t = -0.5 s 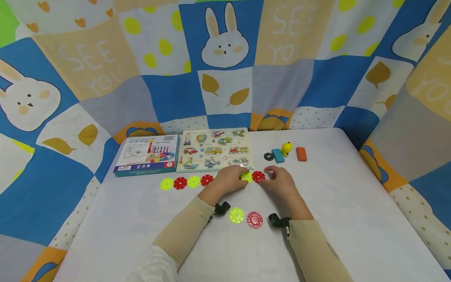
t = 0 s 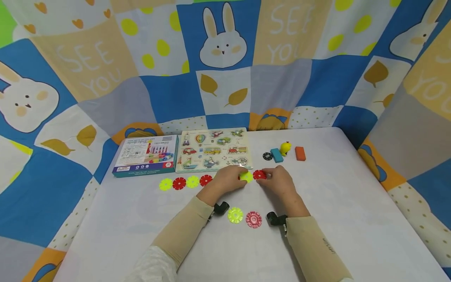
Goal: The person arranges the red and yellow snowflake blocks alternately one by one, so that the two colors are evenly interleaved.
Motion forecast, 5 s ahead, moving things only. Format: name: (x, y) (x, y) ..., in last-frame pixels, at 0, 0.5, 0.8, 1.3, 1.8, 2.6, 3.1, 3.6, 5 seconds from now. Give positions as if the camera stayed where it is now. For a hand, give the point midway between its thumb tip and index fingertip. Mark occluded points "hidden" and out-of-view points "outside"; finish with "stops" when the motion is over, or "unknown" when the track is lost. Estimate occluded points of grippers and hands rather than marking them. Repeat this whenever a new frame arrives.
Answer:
yellow snowflake block: (235, 215) (235, 215) (235, 215) (235, 215) (236, 215) (233, 232) (259, 184) (275, 174) (274, 176)
left hand: (249, 178) (256, 176) (262, 177) (261, 177) (261, 177) (262, 177) (262, 177) (261, 177) (274, 176)
right hand: (262, 176) (263, 176) (268, 183) (238, 223) (238, 219) (239, 233) (260, 183) (278, 171) (280, 178)

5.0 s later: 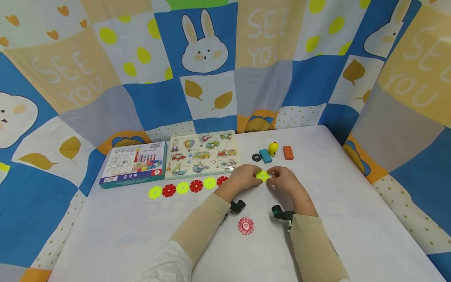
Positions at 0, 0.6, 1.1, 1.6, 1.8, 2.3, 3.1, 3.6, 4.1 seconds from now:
red snowflake block: (246, 226) (246, 226) (245, 224) (245, 227) (249, 216) (273, 168) (279, 174) (275, 175) (275, 175)
right hand: (269, 178) (250, 220) (245, 229) (246, 227) (248, 214) (274, 168) (279, 175) stops

